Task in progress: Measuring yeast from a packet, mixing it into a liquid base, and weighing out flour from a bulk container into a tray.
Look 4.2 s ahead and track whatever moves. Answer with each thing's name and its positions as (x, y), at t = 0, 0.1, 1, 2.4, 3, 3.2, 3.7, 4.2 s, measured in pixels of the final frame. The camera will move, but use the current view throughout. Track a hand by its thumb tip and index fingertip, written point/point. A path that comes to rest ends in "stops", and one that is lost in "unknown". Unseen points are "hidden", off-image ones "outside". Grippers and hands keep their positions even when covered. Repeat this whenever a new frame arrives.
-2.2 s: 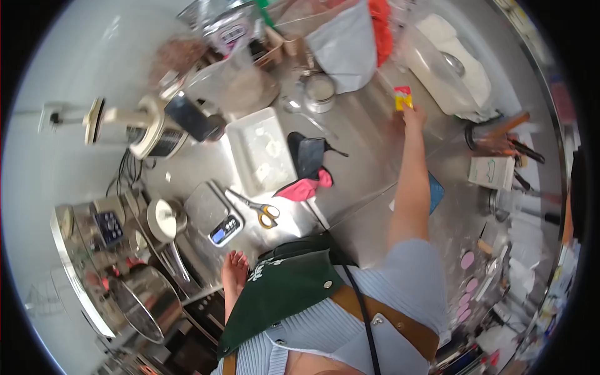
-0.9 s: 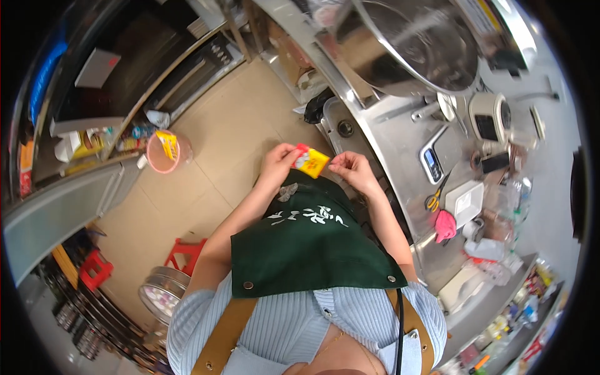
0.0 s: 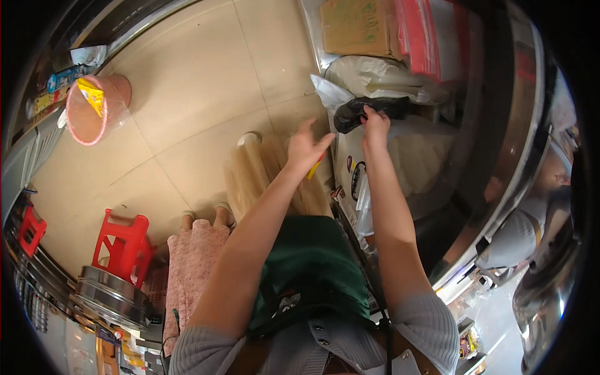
red and yellow yeast packet: (315, 168) (329, 154) (306, 120) (346, 147) (310, 192) (315, 287) (401, 352) (430, 333)
red and yellow yeast packet: hidden hidden hidden (369, 161) (366, 187) (391, 241) (449, 326) (441, 324)
black plastic bag: (369, 111) (370, 107) (348, 104) (384, 124) (374, 119) (374, 119) (374, 119) hidden
left hand: (327, 135)/(316, 130) (345, 123)/(333, 115) (308, 94)/(306, 94) (364, 123)/(360, 126) (324, 142)/(323, 147) (362, 225)/(369, 227) (446, 326)/(442, 322) (452, 319)/(450, 315)
right hand: (365, 106)/(368, 108) (367, 108)/(369, 107) (330, 100)/(330, 91) (369, 172)/(372, 176) (373, 203)/(366, 205) (396, 254)/(386, 250) (445, 335)/(449, 325) (441, 326)/(444, 320)

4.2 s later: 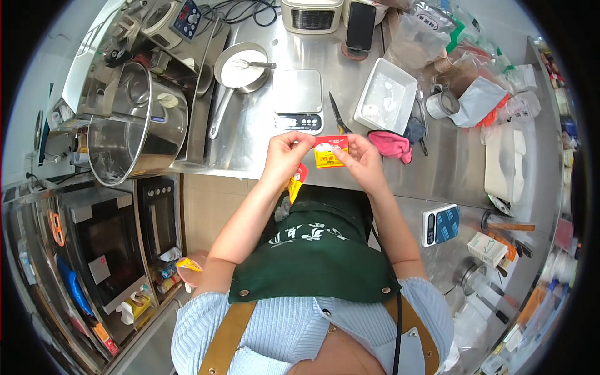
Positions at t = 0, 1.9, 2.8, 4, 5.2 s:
red and yellow yeast packet: (296, 183) (278, 134) (301, 152) (291, 128) (268, 134)
red and yellow yeast packet: (331, 152) (305, 111) (313, 97) (317, 98) (302, 94)
scissors with yellow and grey handles: (341, 123) (341, 123) (341, 123) (341, 123) (344, 138)
left hand: (313, 139)/(315, 139) (299, 94)/(302, 99) (318, 118)/(321, 112) (307, 86)/(308, 94) (286, 99)/(289, 101)
right hand: (336, 151)/(334, 143) (319, 102)/(319, 99) (321, 100)/(314, 99) (328, 101)/(327, 98) (350, 156)/(355, 150)

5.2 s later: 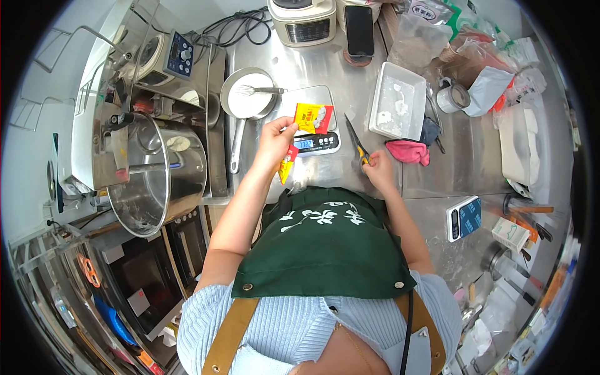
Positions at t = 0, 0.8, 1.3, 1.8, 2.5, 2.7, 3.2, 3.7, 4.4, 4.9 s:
red and yellow yeast packet: (287, 164) (289, 171) (301, 167) (308, 163) (296, 159) (297, 156) (290, 158) (292, 159) (316, 170) (311, 164)
red and yellow yeast packet: (313, 118) (324, 140) (341, 117) (329, 124) (318, 106) (317, 107) (313, 115) (317, 123) (343, 145) (337, 138)
scissors with yellow and grey handles: (360, 148) (354, 115) (368, 100) (364, 105) (378, 124) (382, 129) (367, 135) (357, 138) (373, 170) (374, 165)
left hand: (298, 126)/(302, 127) (316, 135)/(323, 133) (315, 122)/(317, 117) (316, 121)/(320, 120) (304, 113)/(303, 112) (304, 111)/(306, 109) (298, 114)/(302, 114) (304, 116)/(308, 119) (333, 136)/(336, 138) (328, 132)/(331, 135)
right hand: (369, 166)/(372, 159) (351, 142)/(357, 114) (352, 119)/(361, 108) (356, 125)/(366, 113) (375, 153)/(387, 117) (378, 157)/(386, 121) (371, 164)/(372, 131) (364, 164)/(364, 134) (369, 188)/(373, 171) (377, 182)/(385, 171)

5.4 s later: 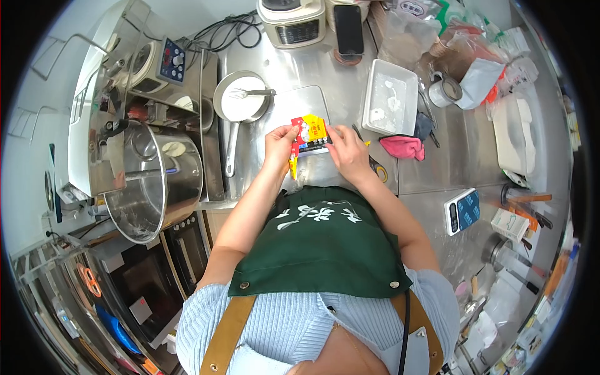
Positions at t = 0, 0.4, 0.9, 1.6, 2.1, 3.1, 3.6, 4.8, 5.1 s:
red and yellow yeast packet: (293, 161) (273, 153) (241, 131) (244, 134) stops
red and yellow yeast packet: (309, 129) (264, 114) (238, 97) stops
left hand: (297, 127)/(301, 128) (256, 119)/(260, 116) (221, 106)/(223, 105) (234, 109)/(232, 108) stops
right hand: (332, 147)/(331, 129) (284, 115)/(278, 103) (255, 94)/(254, 95) (258, 94)/(254, 94) (258, 90)/(252, 91) (259, 92)/(255, 92) stops

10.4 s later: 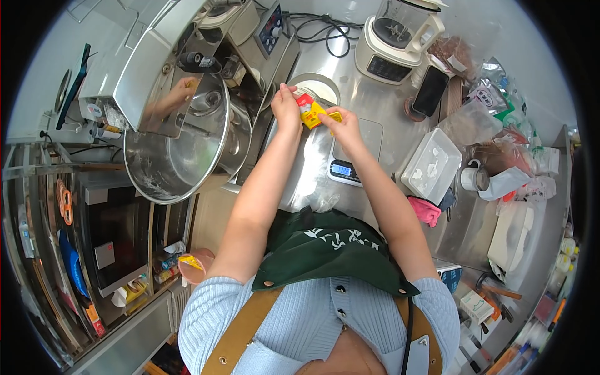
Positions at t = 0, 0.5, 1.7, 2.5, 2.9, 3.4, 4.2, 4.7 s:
red and yellow yeast packet: (310, 111) (324, 108) (323, 107) (327, 117) (316, 110) (312, 107) (323, 96) (315, 98)
red and yellow yeast packet: (336, 118) (350, 118) (341, 125) (330, 126) hidden hidden (344, 99) hidden
left hand: (282, 87)/(294, 91) (304, 90)/(315, 97) (328, 124)/(329, 120) (324, 112)/(322, 112) (314, 103)/(315, 106) (302, 93)/(303, 97) (303, 92)/(303, 90) (298, 99)/(302, 93)
right hand: (319, 117)/(322, 115) (338, 113)/(337, 113) (334, 107)/(331, 109) (331, 117)/(333, 115) (323, 111)/(326, 113) (319, 116)/(322, 117) (332, 101)/(335, 95) (328, 102)/(327, 101)

